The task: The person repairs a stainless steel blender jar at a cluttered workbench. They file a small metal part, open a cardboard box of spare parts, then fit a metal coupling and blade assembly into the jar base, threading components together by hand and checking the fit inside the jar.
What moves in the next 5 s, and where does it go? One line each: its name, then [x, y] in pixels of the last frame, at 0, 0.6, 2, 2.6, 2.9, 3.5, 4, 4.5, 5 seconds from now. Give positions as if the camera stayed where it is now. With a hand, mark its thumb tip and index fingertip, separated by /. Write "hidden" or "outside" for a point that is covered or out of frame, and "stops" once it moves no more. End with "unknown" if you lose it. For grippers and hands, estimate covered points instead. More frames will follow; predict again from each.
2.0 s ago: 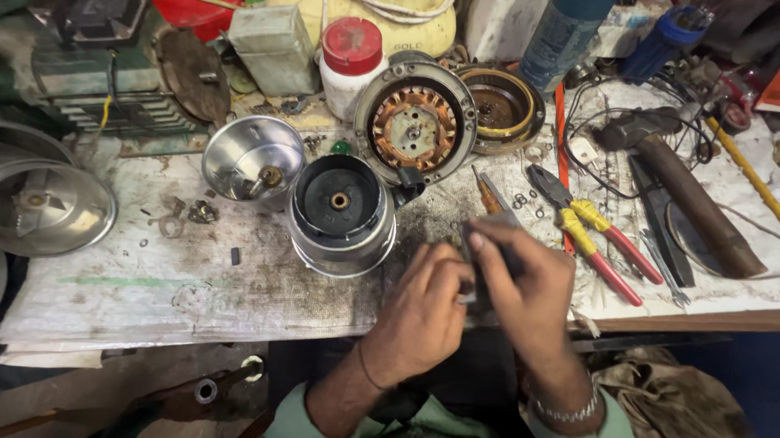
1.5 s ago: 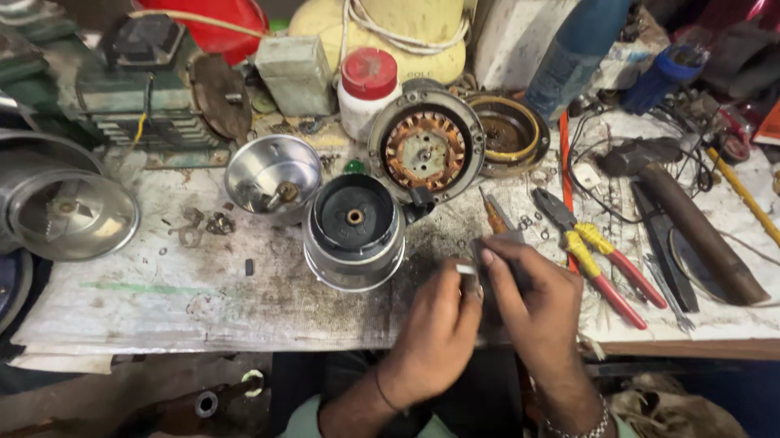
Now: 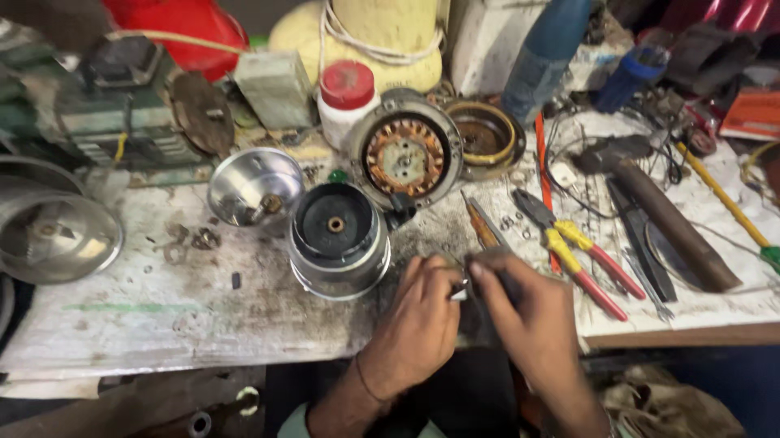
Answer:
metal blender blade with shaft: [461, 288] [468, 292] [456, 270] [454, 274] [454, 275] [447, 294] [448, 309] [444, 294] [439, 307]
folded gray sandpaper: [490, 277] [486, 263] [531, 281] [496, 286] [496, 284] [534, 302] [480, 295] [485, 284] [477, 285]
left hand: [458, 305]/[463, 281] [459, 307]/[465, 291] [448, 240]/[454, 263] [459, 265]/[460, 267] [455, 266]/[453, 264] [450, 294]/[444, 282] [481, 323]/[453, 287] [415, 295]/[445, 273] [408, 260]/[430, 294]
right hand: [481, 269]/[479, 259] [474, 261]/[471, 250] [517, 263]/[527, 240] [477, 280]/[482, 269] [479, 285]/[484, 273] [526, 297]/[533, 285] [465, 294]/[466, 273] [471, 277]/[474, 262] [463, 284]/[471, 267]

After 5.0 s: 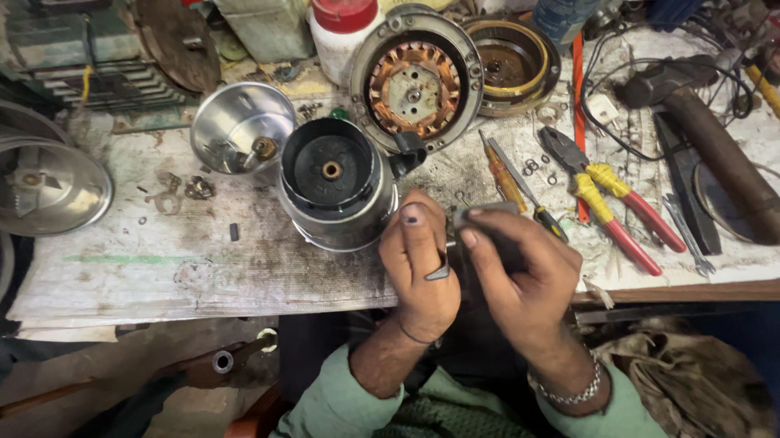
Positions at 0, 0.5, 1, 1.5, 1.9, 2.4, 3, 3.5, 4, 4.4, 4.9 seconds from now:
metal blender blade with shaft: [442, 259] [445, 252] [450, 253] [469, 288] [465, 283] [463, 288] [441, 264] [452, 263] [457, 295] [460, 318] [457, 320]
folded gray sandpaper: [485, 236] [483, 235] [487, 236] [497, 248] [493, 242] [493, 247] [516, 268] [510, 255] [504, 246] [493, 248] [489, 253]
left hand: [410, 209]/[434, 245] [421, 202]/[442, 233] [424, 201]/[445, 233] [456, 240]/[458, 254] [456, 240]/[459, 256] [468, 262]/[455, 256] [411, 231]/[433, 255] [433, 250]/[443, 261] [498, 355]/[457, 291] [499, 329]/[458, 286] [490, 330]/[457, 288]
right hand: [469, 235]/[479, 216] [468, 237]/[475, 226] [476, 238]/[482, 230] [483, 253]/[491, 246] [482, 244]/[490, 234] [479, 250]/[490, 242] [509, 260]/[520, 252] [500, 255]/[511, 241] [493, 258]/[506, 243] [475, 255]/[485, 241] [473, 264]/[481, 252]

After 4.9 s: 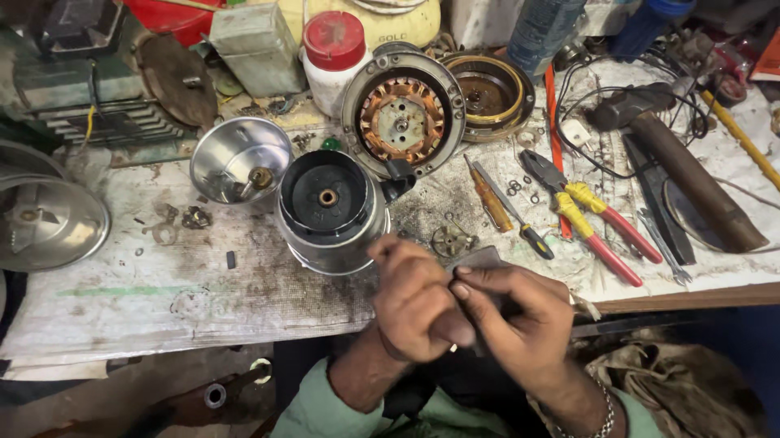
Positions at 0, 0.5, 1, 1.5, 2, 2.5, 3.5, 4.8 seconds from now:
metal blender blade with shaft: [452, 336] [457, 330] [474, 336] [445, 283] [455, 292] [469, 319] [441, 261] [440, 262]
folded gray sandpaper: [479, 269] [478, 262] [493, 254] [507, 262] [527, 259] [497, 269] [490, 253] [490, 257]
left hand: [484, 343]/[450, 305] [472, 326]/[447, 300] [504, 335]/[468, 305] [443, 274]/[432, 280] [470, 317]/[444, 293] [501, 316]/[463, 298] [409, 214]/[431, 256] [412, 213]/[435, 251]
right hand: [465, 280]/[472, 269] [468, 275]/[475, 263] [482, 264]/[485, 252] [499, 264]/[506, 251] [518, 257]/[527, 241] [481, 278]/[488, 261] [471, 261]/[482, 246] [469, 262]/[480, 248]

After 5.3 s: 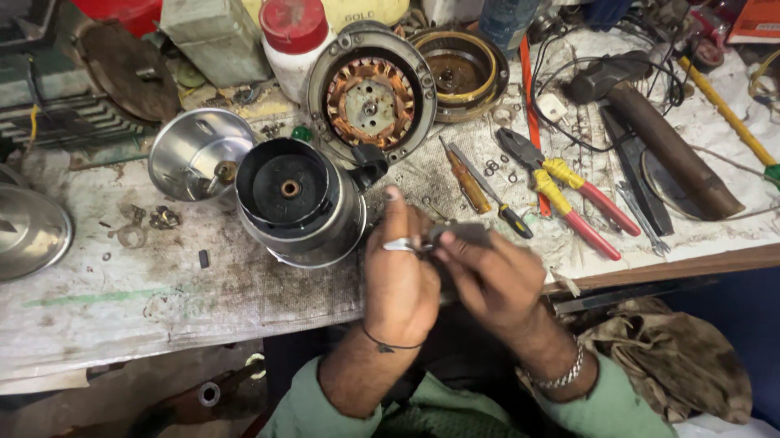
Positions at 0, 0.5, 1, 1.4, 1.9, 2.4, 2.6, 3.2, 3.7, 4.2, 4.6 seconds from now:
metal blender blade with shaft: [412, 245] [418, 250] [403, 255] [424, 267] [435, 233] [438, 237] [440, 241] [432, 244] [416, 243] [406, 248] [408, 248]
folded gray sandpaper: [463, 238] [464, 234] [509, 218] [512, 189] stops
left hand: [386, 195]/[409, 238] [394, 198]/[412, 235] [357, 217]/[393, 254] [402, 243]/[418, 267] [448, 265]/[421, 182] [446, 260]/[435, 211] [441, 261]/[438, 222] [426, 254]/[427, 221] [421, 258]/[411, 223] [422, 288]/[417, 257] [470, 313]/[463, 288]
right hand: [442, 249]/[451, 236] [445, 245]/[454, 231] [495, 208]/[499, 195] [458, 256]/[460, 220] [463, 239]/[464, 221] [460, 248]/[462, 229] [461, 248]/[462, 237] [460, 256]/[451, 236] [441, 245]/[445, 234] [447, 234]/[446, 221] [630, 307]/[632, 293]

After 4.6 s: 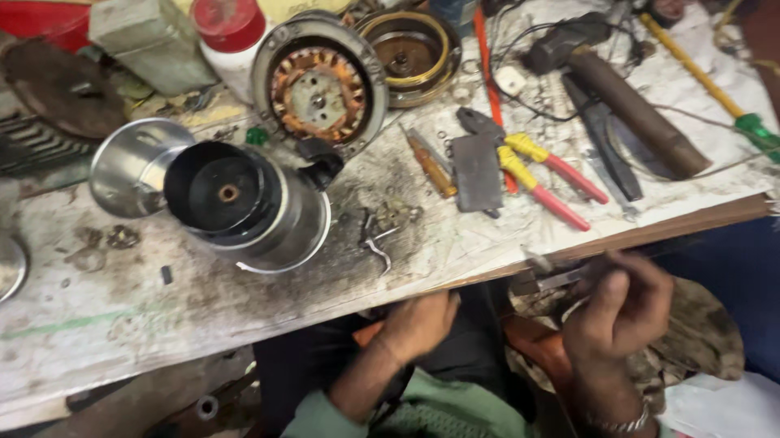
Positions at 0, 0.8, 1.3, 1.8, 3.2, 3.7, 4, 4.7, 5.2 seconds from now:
cardboard box of spare parts: hidden hidden hidden [452, 355] [543, 178] [523, 186] [531, 185] [534, 195] [525, 201]
left hand: [459, 298]/[450, 274] [454, 229]/[445, 202] [435, 266]/[420, 231] [440, 402]/[400, 304] [519, 255]/[442, 145] [416, 172]/[428, 146] [406, 147]/[394, 131] [505, 244]/[517, 150] [480, 276]/[461, 235]
right hand: [609, 276]/[611, 261] [587, 293]/[613, 276] [591, 292]/[617, 276] [577, 360]/[606, 321] [628, 203]/[626, 145] [564, 211]/[579, 179] [581, 207]/[593, 185] [593, 153]/[604, 129] [610, 184]/[611, 162]

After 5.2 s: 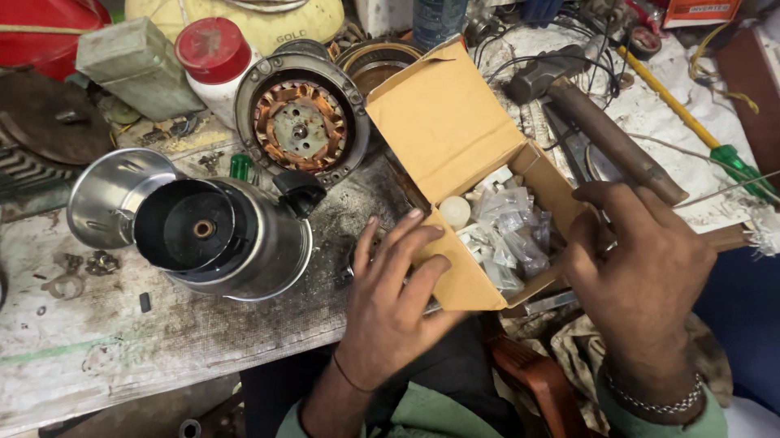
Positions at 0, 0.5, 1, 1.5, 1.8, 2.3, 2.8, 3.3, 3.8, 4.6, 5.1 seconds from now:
cardboard box of spare parts: [505, 231] [502, 230] [514, 242] [524, 247] [522, 251] [521, 253] [518, 252] [518, 250] [514, 247] [510, 252] [520, 262]
left hand: [461, 306]/[441, 265] [510, 307]/[449, 224] [495, 322]/[460, 238] [489, 321]/[470, 243] [485, 327]/[481, 252] [484, 327]/[472, 252] [484, 326]/[467, 250] [485, 323]/[469, 250] [484, 324]/[465, 250] [492, 327]/[470, 257] [502, 339]/[480, 278]
right hand: [587, 216]/[587, 195] [484, 288]/[479, 211] [554, 294]/[556, 258] [522, 310]/[494, 256] [524, 283]/[503, 243] [518, 277]/[506, 242] [538, 303]/[487, 280] [549, 235]/[525, 195] [531, 254]/[500, 234] [536, 314]/[517, 271] [512, 295]/[515, 238]

